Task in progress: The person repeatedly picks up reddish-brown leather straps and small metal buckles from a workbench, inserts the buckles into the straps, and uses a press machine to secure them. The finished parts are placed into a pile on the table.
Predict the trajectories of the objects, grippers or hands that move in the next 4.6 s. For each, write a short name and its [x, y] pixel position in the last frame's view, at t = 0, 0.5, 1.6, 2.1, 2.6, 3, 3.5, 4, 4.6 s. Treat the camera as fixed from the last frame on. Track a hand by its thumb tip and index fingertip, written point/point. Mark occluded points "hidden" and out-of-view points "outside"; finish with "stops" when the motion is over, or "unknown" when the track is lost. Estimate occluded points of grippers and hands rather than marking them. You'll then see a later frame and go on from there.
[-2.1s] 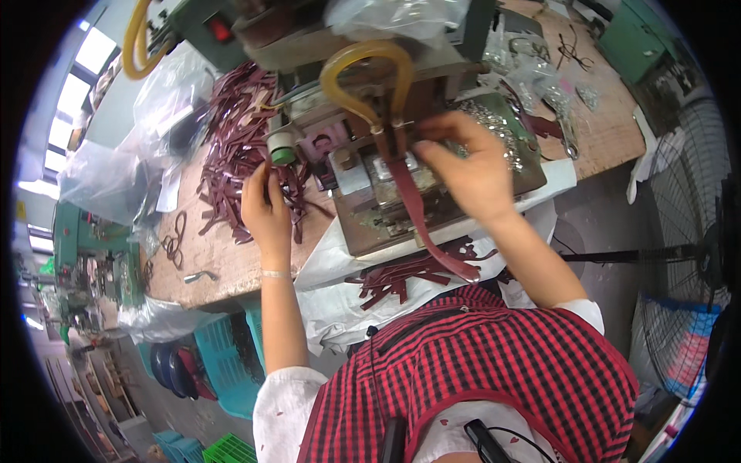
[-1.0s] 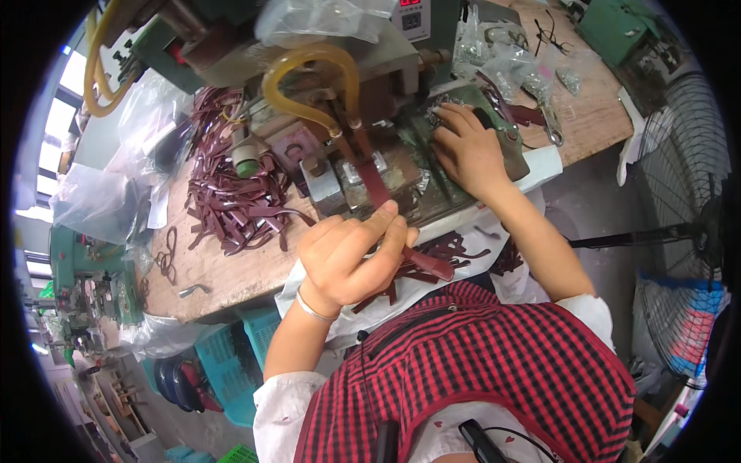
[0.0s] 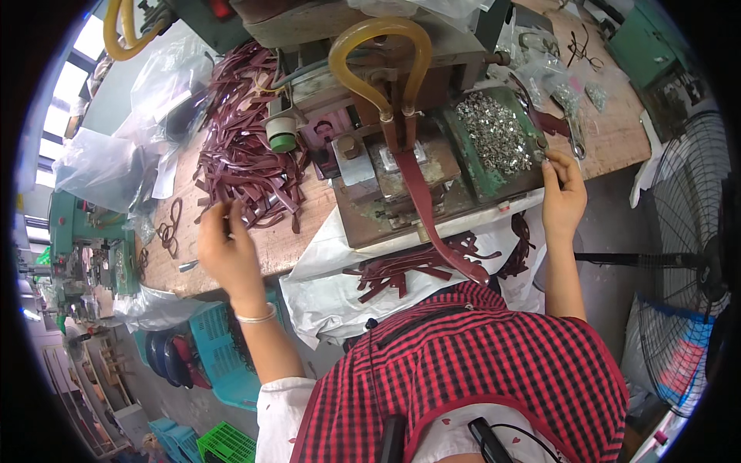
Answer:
reddish-brown strap: hidden [269, 191] [423, 219] [423, 219] [423, 219] [423, 219] hidden hidden hidden
reddish-brown strap: hidden hidden hidden hidden hidden [237, 200] [414, 222] [442, 210] [441, 209]
small metal buckle: [540, 155] [408, 136] hidden hidden hidden hidden hidden hidden hidden
left hand: [243, 207]/[240, 203] [271, 194]/[274, 193] [369, 241]/[370, 234] [264, 181]/[264, 166] [257, 188]/[263, 185] [253, 197]/[257, 194] [431, 215]/[426, 207] [404, 233]/[402, 223] [229, 202]/[228, 195]
right hand: [541, 162]/[543, 151] [410, 141]/[419, 106] [497, 134]/[499, 131] [503, 133]/[503, 123] [483, 153]/[481, 133] [407, 143]/[418, 105] [478, 139]/[478, 121] [502, 134]/[505, 126] [509, 134]/[508, 126]

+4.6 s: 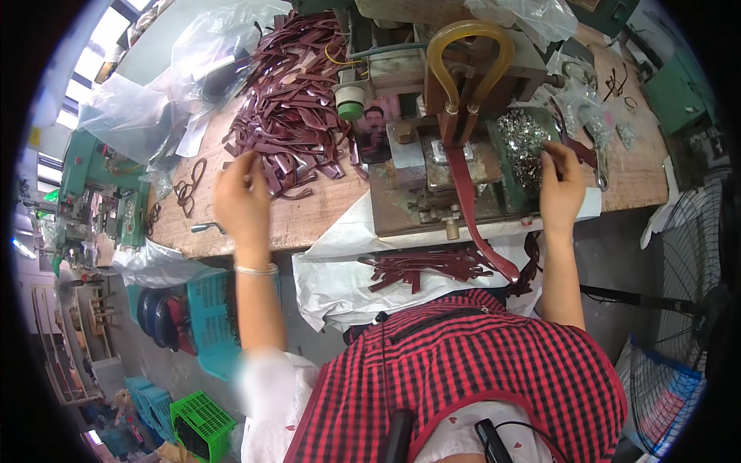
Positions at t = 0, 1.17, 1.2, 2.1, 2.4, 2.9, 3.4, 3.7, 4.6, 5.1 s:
reddish-brown strap: hidden [430, 236] [440, 233] [450, 216] [450, 216] [450, 216] hidden hidden hidden hidden
reddish-brown strap: hidden hidden hidden hidden hidden [291, 142] [275, 183] [466, 219] stops
small metal buckle: hidden hidden hidden [524, 130] [532, 133] [503, 146] [440, 132] hidden hidden hidden
left hand: [262, 167]/[263, 160] [445, 224]/[441, 214] [453, 221]/[451, 212] [320, 177]/[315, 173] [284, 150]/[283, 153] [308, 146]/[312, 148] [308, 170]/[308, 164] [466, 213]/[470, 205] [249, 198]/[246, 190] [280, 159]/[277, 148]
right hand: [546, 157]/[546, 148] [476, 170]/[476, 119] [489, 162]/[489, 123] [537, 144]/[537, 135] [535, 146]/[536, 136] [514, 162]/[514, 145] [457, 140]/[465, 106] [501, 155]/[503, 131] [549, 149]/[550, 139] [561, 181]/[563, 173]

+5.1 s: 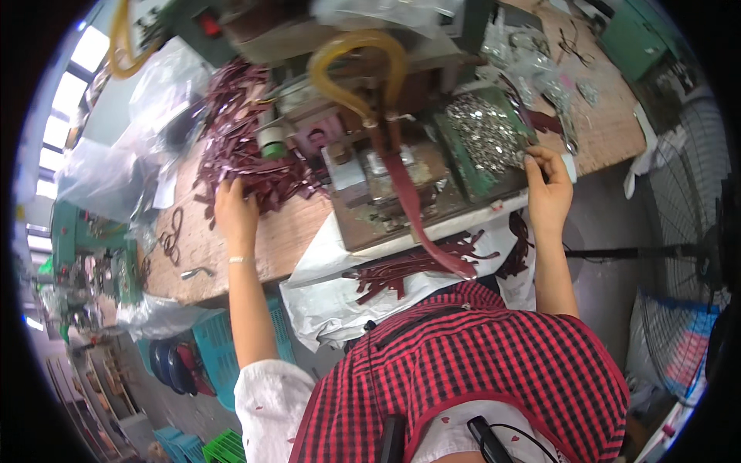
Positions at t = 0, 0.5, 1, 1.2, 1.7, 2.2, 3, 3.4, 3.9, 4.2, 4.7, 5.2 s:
reddish-brown strap: hidden [276, 224] [417, 219] [417, 217] [417, 219] [417, 219] [417, 219] hidden hidden hidden hidden hidden
reddish-brown strap: hidden hidden [244, 277] [244, 277] [244, 277] [174, 214] hidden hidden hidden hidden hidden hidden
reddish-brown strap: hidden hidden hidden hidden hidden hidden hidden [256, 197] [411, 223] [412, 220] stops
small metal buckle: hidden hidden hidden hidden hidden hidden hidden hidden hidden hidden [398, 205] [462, 120]
left hand: [248, 194]/[243, 183] [267, 208]/[273, 215] [420, 223]/[421, 219] [422, 216]/[419, 215] [242, 254]/[233, 249] [176, 203]/[176, 196] [234, 194]/[240, 190] [250, 191]/[258, 191] [421, 201]/[423, 192] [421, 201]/[424, 195] [397, 427]/[315, 152] [250, 230]/[246, 213]
right hand: [523, 157]/[523, 148] [405, 145]/[411, 115] [456, 142]/[451, 116] [487, 143]/[490, 131] [494, 132]/[496, 117] [480, 114]/[478, 107] [405, 144]/[409, 115] [457, 176]/[458, 137] [487, 141]/[493, 138] [492, 133]/[494, 126] [421, 207]/[427, 189] [470, 143]/[469, 132]

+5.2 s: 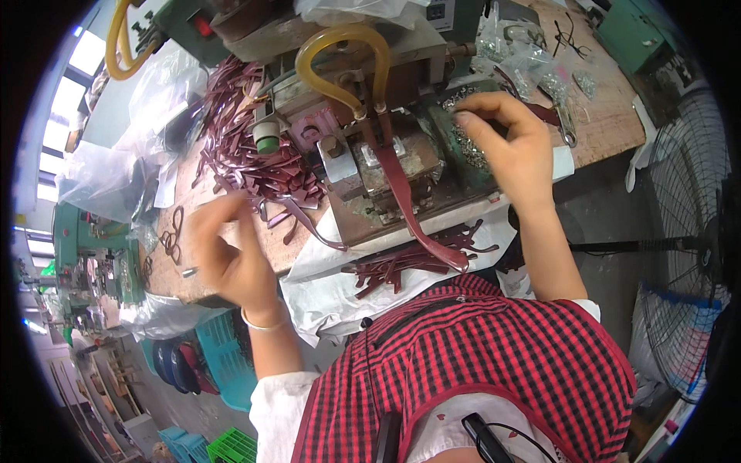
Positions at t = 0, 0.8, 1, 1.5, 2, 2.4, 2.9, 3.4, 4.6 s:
reddish-brown strap: [308, 223] [217, 187] [191, 203] [404, 214] [405, 210] [405, 210] [405, 210] [405, 210] hidden
reddish-brown strap: hidden hidden hidden hidden hidden hidden hidden [203, 194] [454, 207]
small metal buckle: [452, 110] [365, 138] hidden hidden hidden hidden hidden hidden hidden
left hand: [246, 224]/[241, 208] [199, 178]/[217, 162] [243, 167]/[257, 153] [405, 198]/[404, 198] [272, 239]/[265, 231] [258, 199]/[260, 181] [253, 214]/[255, 200] [224, 184]/[239, 178] [220, 154]/[211, 146]
right hand: [461, 133]/[459, 122] [382, 138]/[383, 102] [397, 152]/[396, 111] [476, 132]/[479, 123] [481, 125]/[479, 117] [474, 108]/[472, 97] [495, 161]/[490, 148] [387, 139]/[392, 105] [504, 130]/[504, 125]

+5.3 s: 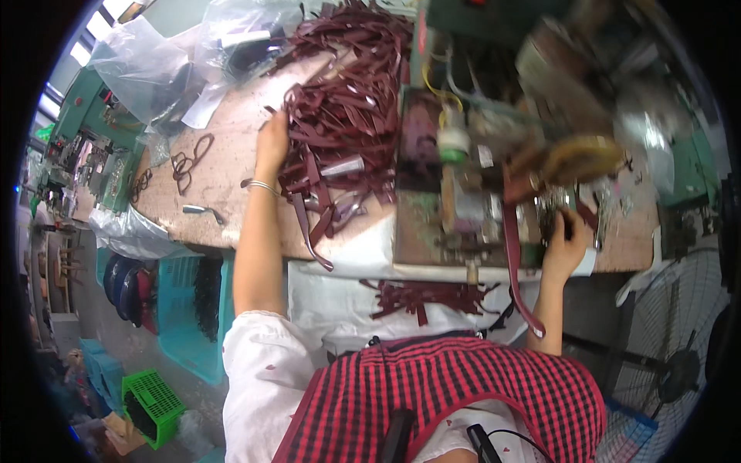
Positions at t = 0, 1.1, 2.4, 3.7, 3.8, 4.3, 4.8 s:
reddish-brown strap: hidden [262, 232] [468, 253] hidden hidden hidden hidden
reddish-brown strap: hidden hidden hidden [391, 228] [442, 269] [433, 245] [454, 258]
bunch of reddish-brown straps: [330, 133] [356, 154] stops
left hand: [282, 113]/[280, 110] [306, 234]/[305, 223] [306, 200]/[300, 195] [438, 267]/[442, 258] [479, 272]/[490, 268] [487, 256]/[495, 252] [288, 250]/[288, 234]
right hand: [560, 219]/[563, 211] [550, 267]/[571, 247] [555, 195]/[557, 190] [509, 213]/[520, 173] [517, 221]/[533, 173] [498, 212]/[499, 203] [551, 212]/[554, 201]

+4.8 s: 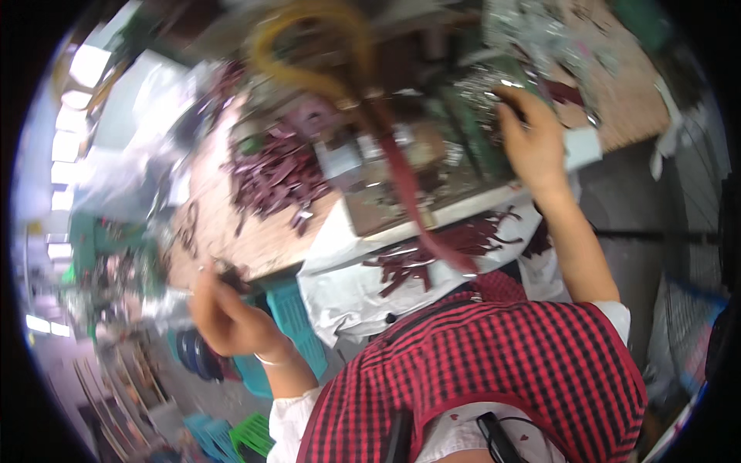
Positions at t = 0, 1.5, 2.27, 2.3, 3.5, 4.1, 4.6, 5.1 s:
reddish-brown strap: hidden [365, 202] [412, 209] [412, 209] [412, 209] hidden hidden hidden
reddish-brown strap: hidden hidden hidden hidden [261, 164] [415, 211] stops
left hand: [227, 277]/[220, 265] [355, 219]/[350, 205] [328, 233]/[321, 226] [313, 227]/[308, 215] [260, 174]/[261, 167] [421, 201]/[422, 199] [388, 230]/[393, 219] [272, 207]/[275, 194]
right hand: [497, 108]/[495, 93] [442, 137]/[431, 99] [524, 113]/[523, 103] [523, 112]/[523, 102] [403, 124]/[407, 91] [490, 115]/[491, 98] [471, 100]/[473, 90] [481, 82]/[478, 75]

